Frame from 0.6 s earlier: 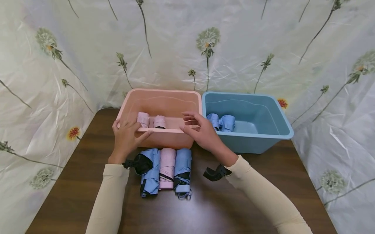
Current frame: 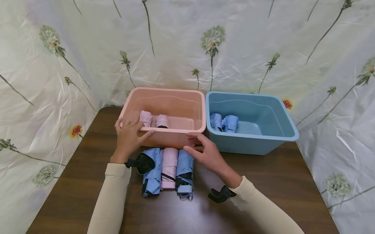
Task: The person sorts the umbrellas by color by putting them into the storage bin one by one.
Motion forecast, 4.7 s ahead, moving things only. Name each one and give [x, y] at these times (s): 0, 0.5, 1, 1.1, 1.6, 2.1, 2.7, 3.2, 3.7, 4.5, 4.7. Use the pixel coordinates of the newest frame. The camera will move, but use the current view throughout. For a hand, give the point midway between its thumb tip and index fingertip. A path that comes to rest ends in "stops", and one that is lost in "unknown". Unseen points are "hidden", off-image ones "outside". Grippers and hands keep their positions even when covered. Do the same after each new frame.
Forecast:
right hand: [192, 140] [196, 150] [198, 156] [197, 157] [196, 159] [194, 158] [190, 157] [189, 157] [192, 157] [198, 156] [199, 156]

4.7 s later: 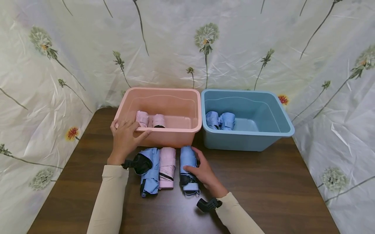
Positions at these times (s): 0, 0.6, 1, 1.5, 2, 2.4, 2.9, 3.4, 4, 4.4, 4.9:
folded blue umbrella: [189, 169] [189, 169] [190, 169] [191, 170] [199, 172] [204, 171] [211, 168] [219, 166] [232, 161] [242, 152] [255, 141]
right hand: [196, 154] [196, 155] [198, 155] [199, 157] [207, 159] [213, 157] [222, 154] [231, 153] [245, 148] [257, 140] [271, 129]

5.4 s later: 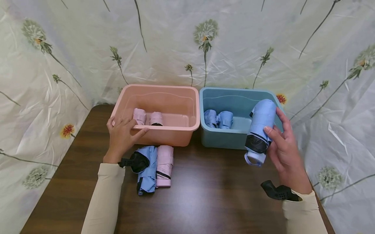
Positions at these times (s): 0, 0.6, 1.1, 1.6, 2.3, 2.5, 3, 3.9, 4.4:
folded blue umbrella: [261, 129] [266, 112] [265, 103] [260, 98] [258, 103] [257, 105] [254, 108] [252, 113] [251, 115]
right hand: [275, 118] [280, 101] [278, 93] [271, 88] [268, 93] [267, 95] [263, 98] [258, 104] [257, 107]

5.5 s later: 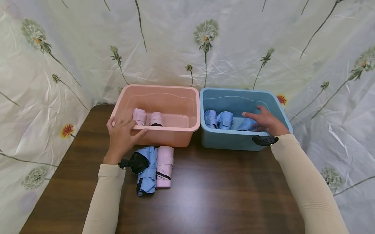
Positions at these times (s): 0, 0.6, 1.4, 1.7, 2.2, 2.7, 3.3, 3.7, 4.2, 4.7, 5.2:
right hand: [256, 111] [257, 108] [260, 100] [258, 97] [254, 96] [244, 102] [232, 113] [225, 120] [216, 129] [203, 137] [195, 145]

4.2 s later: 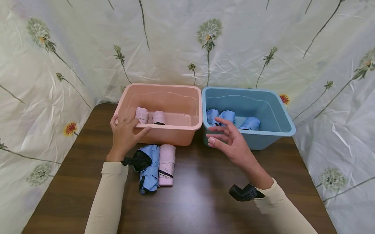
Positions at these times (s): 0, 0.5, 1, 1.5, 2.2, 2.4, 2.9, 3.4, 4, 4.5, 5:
right hand: [218, 128] [205, 136] [198, 144] [194, 150] [189, 153] [187, 152] [183, 152] [176, 151] [172, 154] [175, 155] [178, 155]

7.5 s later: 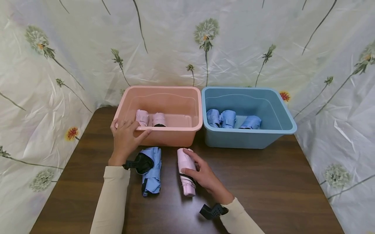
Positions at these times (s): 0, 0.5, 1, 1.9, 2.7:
folded pink umbrella: [187, 172] [187, 169] [184, 166] [184, 145] [183, 125]
right hand: [191, 157] [191, 154] [189, 151] [189, 131] [188, 111]

